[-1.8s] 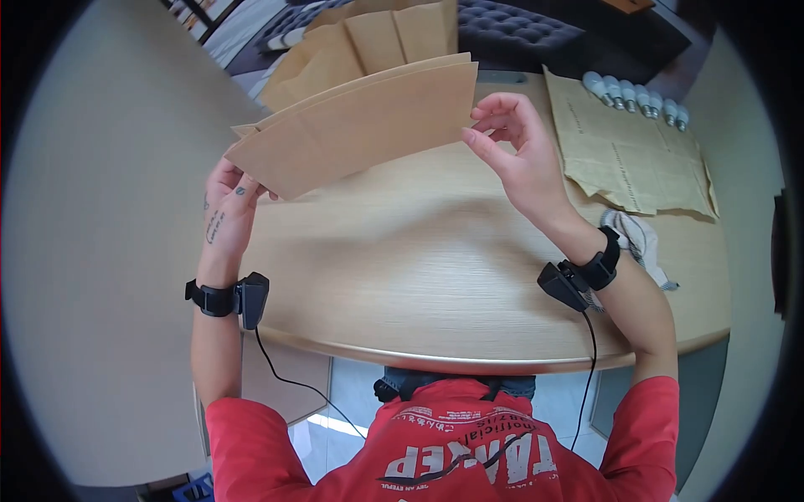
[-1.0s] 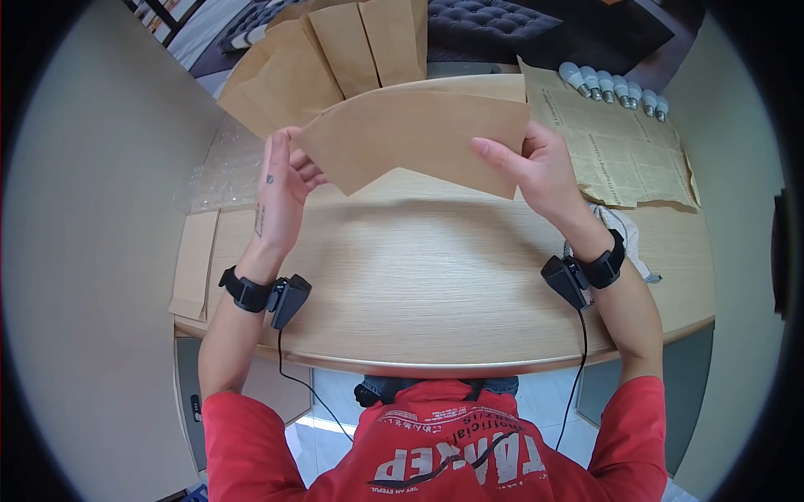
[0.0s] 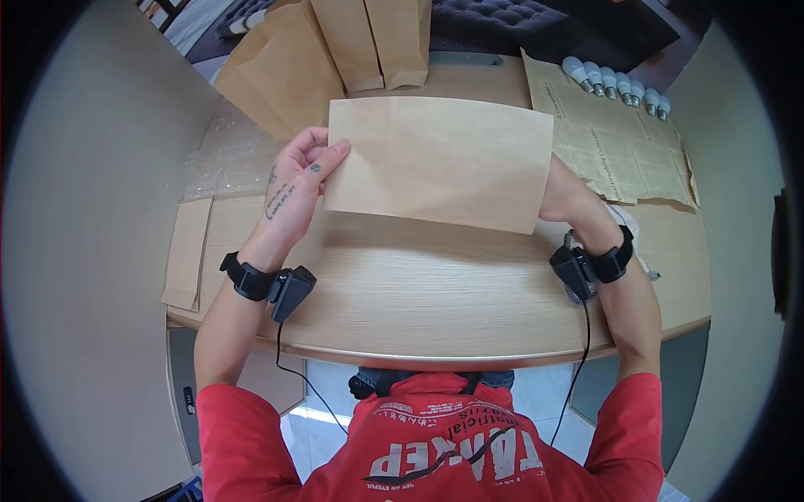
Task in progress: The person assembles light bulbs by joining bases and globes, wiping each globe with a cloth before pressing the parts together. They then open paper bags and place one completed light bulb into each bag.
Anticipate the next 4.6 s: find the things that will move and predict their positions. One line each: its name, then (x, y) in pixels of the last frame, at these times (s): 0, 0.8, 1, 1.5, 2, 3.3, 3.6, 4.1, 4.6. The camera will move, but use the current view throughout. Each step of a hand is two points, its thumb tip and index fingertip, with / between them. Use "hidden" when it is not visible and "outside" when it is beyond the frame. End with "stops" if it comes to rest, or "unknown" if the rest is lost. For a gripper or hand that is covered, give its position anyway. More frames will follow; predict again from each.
brown paper bag: (437, 163) (459, 153) (469, 168) (468, 151) (460, 133) (456, 136) (444, 134) (467, 122) (463, 100)
left hand: (342, 144)/(343, 142) (385, 164)/(377, 136) (367, 153)/(369, 136) (364, 152)/(358, 99) (380, 139)/(380, 108) (338, 127)/(357, 111) (338, 105)/(347, 102) (398, 136)/(376, 138) (388, 119)/(363, 96)
right hand: (489, 186)/(479, 144) (504, 185)/(492, 165) (500, 185)/(488, 156) (497, 192)/(487, 154) (515, 167)/(485, 129) (540, 105)/(507, 103) (536, 106)/(507, 97) (510, 99)/(494, 94) (527, 86)/(508, 83)

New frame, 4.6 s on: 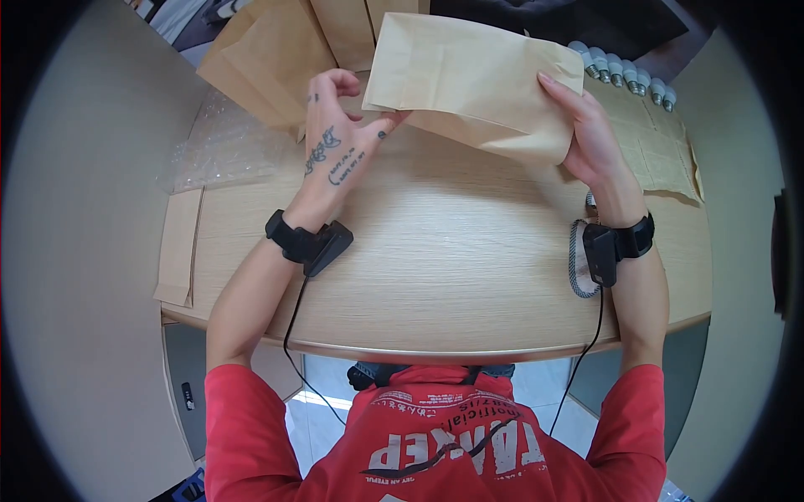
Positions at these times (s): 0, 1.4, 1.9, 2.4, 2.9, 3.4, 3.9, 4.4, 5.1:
brown paper bag: (475, 85) (451, 89) (453, 97) (462, 122) (439, 162) (427, 170) (443, 164) (473, 136) (475, 133)
white light bulb: (583, 56) (583, 56) (583, 56) (583, 56) (583, 56) (581, 55) (569, 50) (526, 93) hidden
left hand: (391, 104)/(364, 78) (332, 85)/(335, 103) (334, 97)/(336, 114) (397, 69)/(415, 39) (465, 83)/(496, 95) (440, 113)/(471, 126) (449, 106)/(461, 112) (475, 68)/(488, 71) (472, 67)/(482, 68)
right hand: (546, 74)/(523, 69) (549, 108)/(519, 56) (575, 91)/(552, 71) (506, 99)/(500, 108) (566, 70)/(547, 77) (588, 70)/(597, 66) (588, 57)/(588, 56) (551, 94)/(537, 77) (540, 87)/(520, 67)

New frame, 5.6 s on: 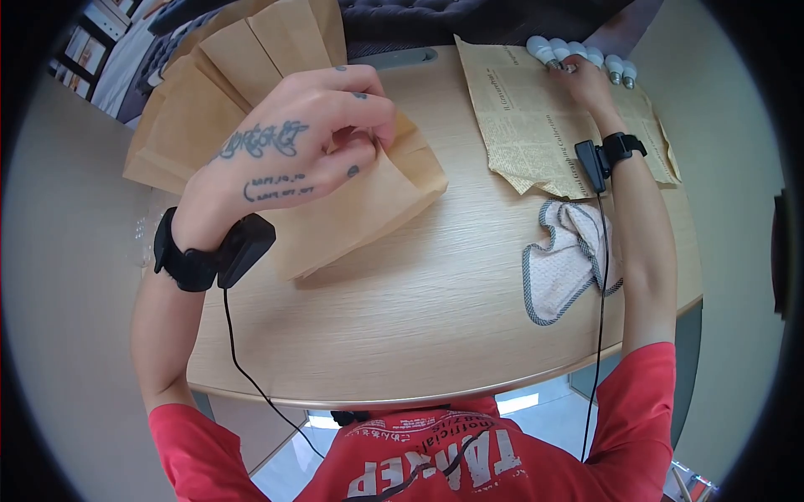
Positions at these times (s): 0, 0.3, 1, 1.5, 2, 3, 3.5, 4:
brown paper bag: (358, 207) (362, 209) (359, 192) (354, 194) (356, 194) (359, 208) (342, 215) (335, 211)
white light bulb: (541, 50) (539, 50) (522, 37) (420, 119) hidden hidden hidden hidden
white light bulb: (560, 50) (560, 50) (560, 50) (560, 50) (560, 50) (559, 51) (555, 62) (444, 121)
left hand: (346, 144)/(362, 145) (352, 147)/(371, 148) (344, 113)/(358, 114) (356, 104)/(366, 105) (358, 104)/(371, 104) (348, 141)/(367, 142) (342, 136)/(356, 138) (342, 124)/(350, 125)
right hand: (552, 68)/(566, 61) (546, 67)/(559, 64) (545, 25)/(536, 19) (427, 116)/(420, 105) (424, 113)/(398, 93) (557, 64)/(573, 68) (567, 61)/(574, 68) (468, 91)/(455, 83)

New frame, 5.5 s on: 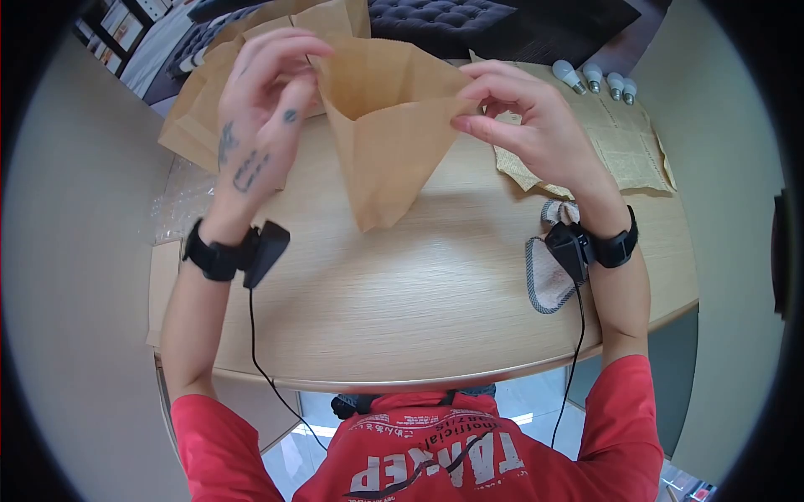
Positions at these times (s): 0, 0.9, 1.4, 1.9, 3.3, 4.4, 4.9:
brown paper bag: (389, 132) (383, 121) (402, 117) (338, 127) (376, 125) (298, 114) (286, 104)
left hand: (314, 71)/(324, 51) (361, 212)/(340, 134) (354, 208)/(329, 142) (352, 201)/(352, 170) (356, 206)/(360, 177) (298, 193)/(295, 176) (279, 221)/(274, 195)
right hand: (463, 125)/(461, 112) (383, 198)/(380, 124) (399, 208)/(402, 168) (377, 209)/(382, 146) (386, 203)/(394, 184) (326, 181)/(328, 136) (313, 166)/(326, 130)

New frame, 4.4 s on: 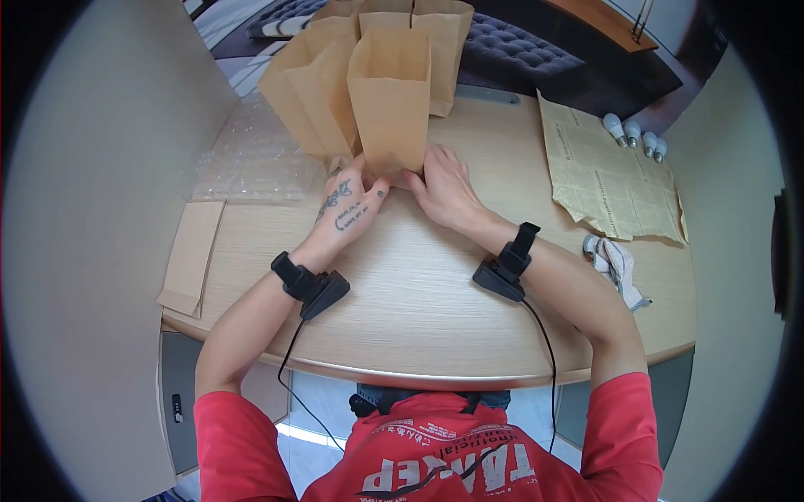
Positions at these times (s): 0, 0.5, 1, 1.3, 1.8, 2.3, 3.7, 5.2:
brown paper bag: (391, 107) (379, 93) (390, 97) stops
brown paper bag: (192, 257) (192, 257) (192, 257) (192, 257) (214, 250) (204, 222) (415, 191) (476, 204)
left hand: (384, 179)/(379, 164) (364, 201)/(357, 176) (346, 202)/(343, 199) (246, 213)/(235, 200) (185, 300)/(194, 281) (164, 244)/(166, 236) (319, 206)/(316, 179) (397, 221)/(392, 204)
right hand: (410, 175)/(419, 135) (398, 159)/(414, 129) (427, 164)/(437, 135) (463, 180)/(469, 143) (444, 201)/(443, 169) (456, 199)/(453, 175) (490, 224)/(465, 200) unknown

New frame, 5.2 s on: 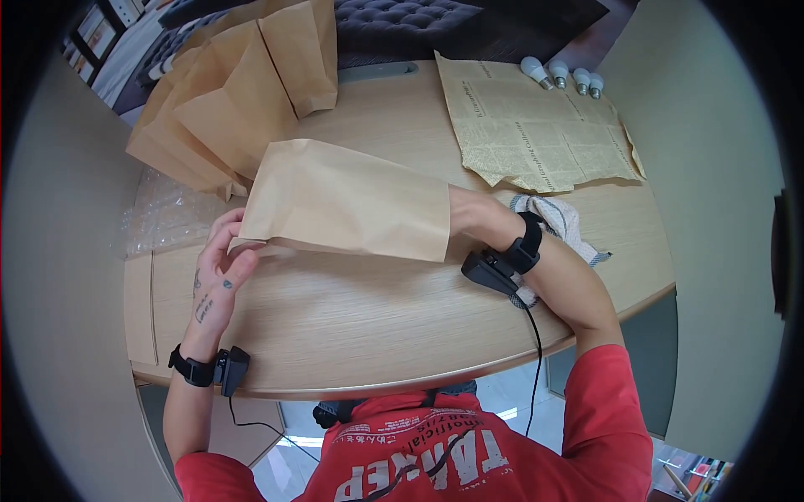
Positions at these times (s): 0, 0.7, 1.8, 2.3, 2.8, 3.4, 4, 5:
brown paper bag: (349, 203) (343, 222) (274, 195) (317, 198) (307, 207) (331, 238) (341, 206) (346, 194)
white light bulb: (536, 72) (536, 72) (536, 72) (536, 72) (536, 72) (536, 72) (535, 67) (414, 132)
left hand: (256, 251)/(258, 230) (266, 233)/(247, 191) (176, 211)/(163, 184) (236, 224)/(223, 204) (227, 219)/(216, 189) (348, 157)/(376, 149) (335, 152)/(361, 153) (357, 126)/(375, 127)

